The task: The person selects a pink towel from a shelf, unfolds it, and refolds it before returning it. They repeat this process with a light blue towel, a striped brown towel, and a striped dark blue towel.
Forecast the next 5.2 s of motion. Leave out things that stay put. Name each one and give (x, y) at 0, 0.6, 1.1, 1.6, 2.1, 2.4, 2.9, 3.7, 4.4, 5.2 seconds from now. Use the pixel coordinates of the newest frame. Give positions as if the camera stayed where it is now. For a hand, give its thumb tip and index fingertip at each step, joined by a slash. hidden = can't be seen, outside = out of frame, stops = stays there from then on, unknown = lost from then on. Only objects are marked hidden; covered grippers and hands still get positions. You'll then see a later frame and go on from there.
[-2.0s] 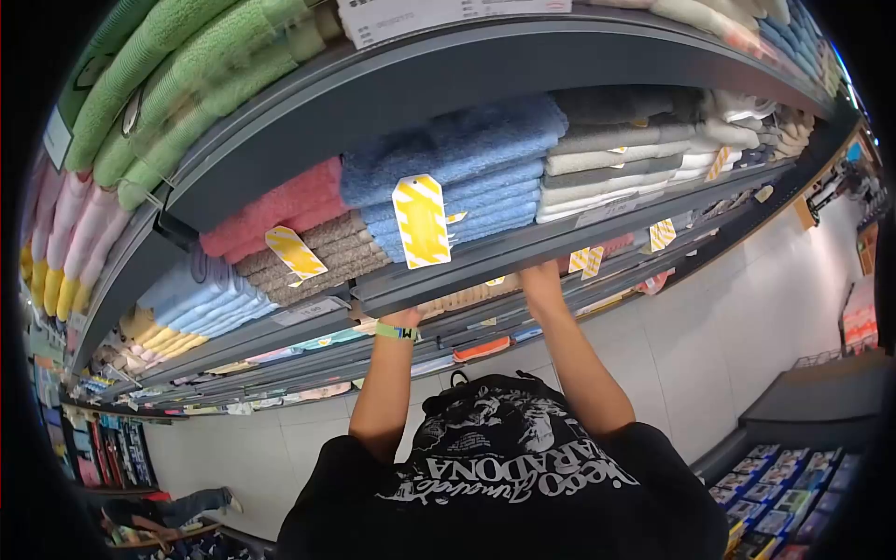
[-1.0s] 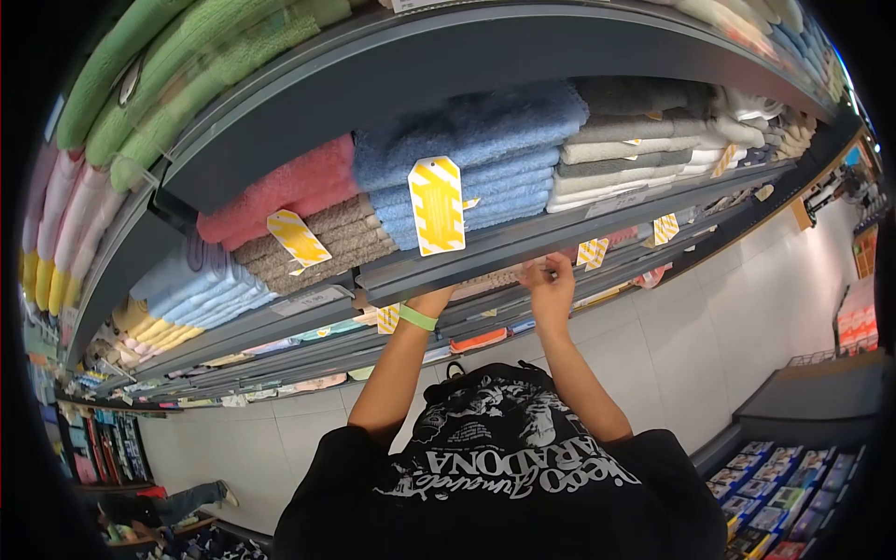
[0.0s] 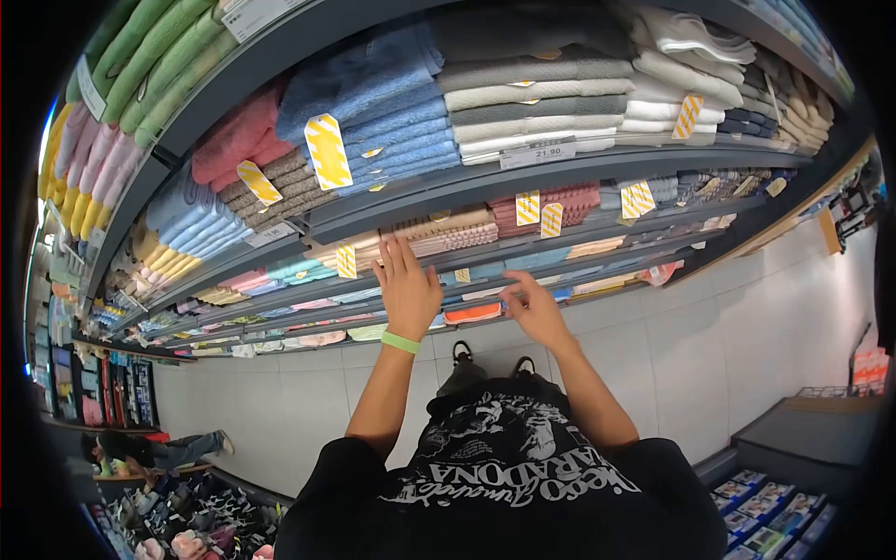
pink ribbed towel: (543, 200) (543, 200) (543, 200) (543, 200) (538, 206) (539, 222) (542, 279) (558, 273) (561, 297) (574, 293)
left hand: (429, 266)/(402, 240) (497, 361)/(497, 348) (493, 314)/(497, 290) (499, 205)/(493, 194) (493, 195)/(492, 194) (496, 225)/(472, 207) (519, 320)/(518, 284) (551, 289)/(565, 275) (585, 271)/(589, 251) (604, 264)/(585, 231)
right hand: (507, 298)/(508, 274) (509, 331)/(503, 323) (564, 282)/(571, 262) (584, 192)/(599, 169) (588, 184)/(588, 176) (597, 210)/(590, 198) (584, 278)/(572, 256) (596, 313)/(591, 248) (576, 309)/(584, 269) (599, 281)/(601, 253)

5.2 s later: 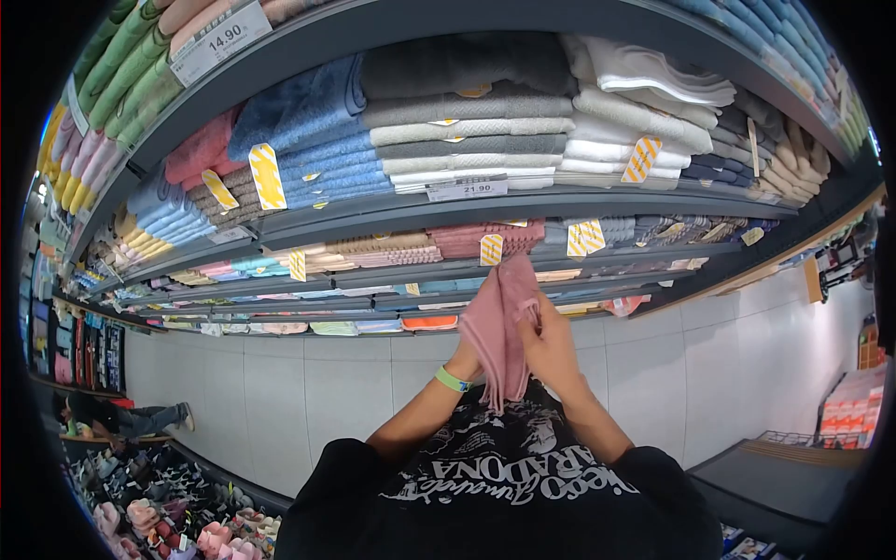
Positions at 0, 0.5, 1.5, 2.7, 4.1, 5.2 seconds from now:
pink ribbed towel: (500, 325) (546, 317) (510, 308) (502, 287) (512, 283) (508, 297)
left hand: (526, 304)/(514, 267) (504, 342)/(518, 303) (485, 290)/(482, 264) (493, 309)/(500, 281) (482, 300)/(502, 256) (496, 287)/(502, 275)
right hand: (518, 320)/(527, 291) (567, 291)/(557, 277) (573, 309)/(546, 287) (516, 318)/(506, 293) (506, 319)/(511, 306) (528, 299)/(531, 289)

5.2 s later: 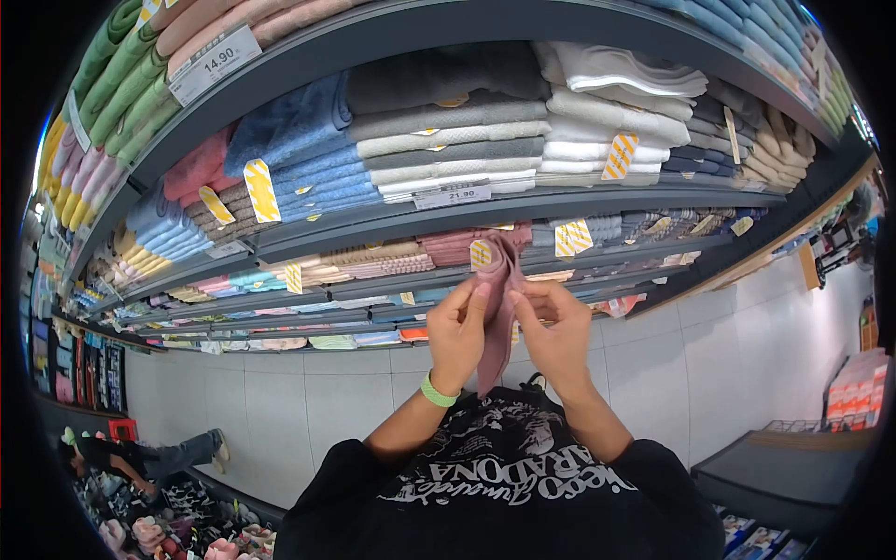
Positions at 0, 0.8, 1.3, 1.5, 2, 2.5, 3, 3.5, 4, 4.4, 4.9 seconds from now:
pink ribbed towel: (496, 297) (496, 283) (503, 274) (503, 272) (504, 326) (515, 303) (470, 337) (476, 341) (481, 347) (479, 346) (487, 337)
left hand: (484, 288)/(489, 277) (489, 297)/(494, 282) (494, 297)/(496, 281) (501, 304)/(502, 283) (482, 305)/(484, 285) (486, 327)/(487, 312) (475, 313)/(506, 306) (462, 309)/(495, 291) (464, 324)/(491, 306) (473, 341)/(492, 322) unknown
right hand: (515, 297)/(518, 288) (504, 299)/(507, 292) (505, 299)/(507, 291) (512, 307)/(506, 293) (522, 337)/(536, 310) (524, 279)/(529, 273) (445, 400)/(444, 388) (442, 423)/(438, 406) (486, 313)/(490, 297) (520, 306)/(526, 277) (512, 349)/(506, 330)

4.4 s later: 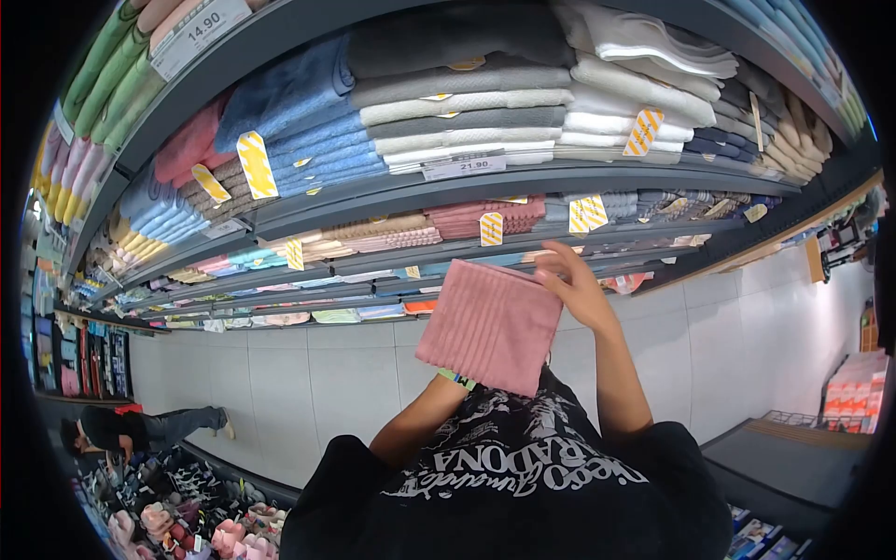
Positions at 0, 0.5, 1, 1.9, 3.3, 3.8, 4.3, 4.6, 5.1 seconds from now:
pink ribbed towel: (489, 325) (496, 316) (493, 314) (509, 300) (490, 216) (479, 214) (485, 214) stops
right hand: (533, 284)/(539, 254) (524, 330)/(517, 309) (483, 364)/(485, 330) (549, 307)/(545, 280) (544, 187)/(538, 173) (534, 187)/(533, 173) (528, 204)/(531, 194) (545, 238)/(552, 214) (558, 382)/(556, 381)

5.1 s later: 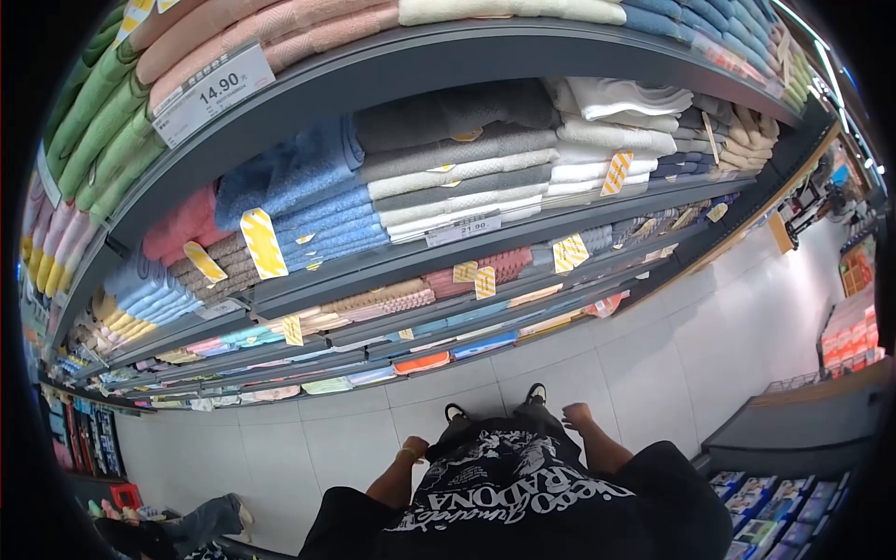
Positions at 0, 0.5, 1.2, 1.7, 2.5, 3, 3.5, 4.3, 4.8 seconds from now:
light blue ribbed towel: (571, 239) (571, 239) (608, 242) (615, 238) (633, 292) (643, 325) (659, 322) (663, 316) (668, 310)
left hand: (424, 451)/(424, 449) (471, 393)/(472, 390) (586, 326)/(591, 315) (574, 269)/(582, 260) (560, 279)/(590, 262) (617, 320)/(610, 313) (636, 320)/(622, 309) (633, 324)/(629, 310) (611, 309)/(604, 302)
right hand: (562, 411)/(560, 411) (556, 374)/(550, 371) (601, 221)/(589, 223) (602, 231)/(594, 234) (637, 323)/(622, 310) (642, 306)/(639, 291) (648, 325)/(646, 294) (649, 339)/(645, 302) (665, 292)/(657, 275)

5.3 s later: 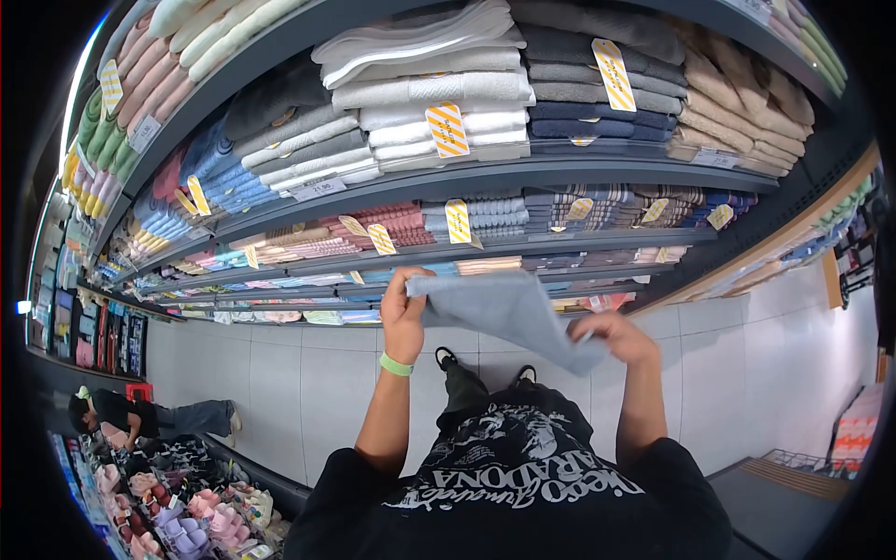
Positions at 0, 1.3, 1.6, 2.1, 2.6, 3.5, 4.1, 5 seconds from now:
light blue ribbed towel: (504, 311) (509, 297) (491, 312) (501, 320) (495, 299) (504, 295) (492, 296) (507, 299)
left hand: (425, 286)/(428, 282) (525, 320)/(504, 299) (496, 302)/(480, 296) (499, 296)/(488, 291) (499, 301)/(491, 289) (494, 304)/(488, 288) (492, 311)/(487, 293) (503, 317)/(501, 301)
right hand: (586, 347)/(570, 340) (526, 300)/(530, 278) (510, 305)/(502, 294) (525, 294)/(523, 298) (511, 298)/(516, 291) (509, 299)/(512, 291) (506, 304)/(509, 291) (521, 300)/(524, 290)

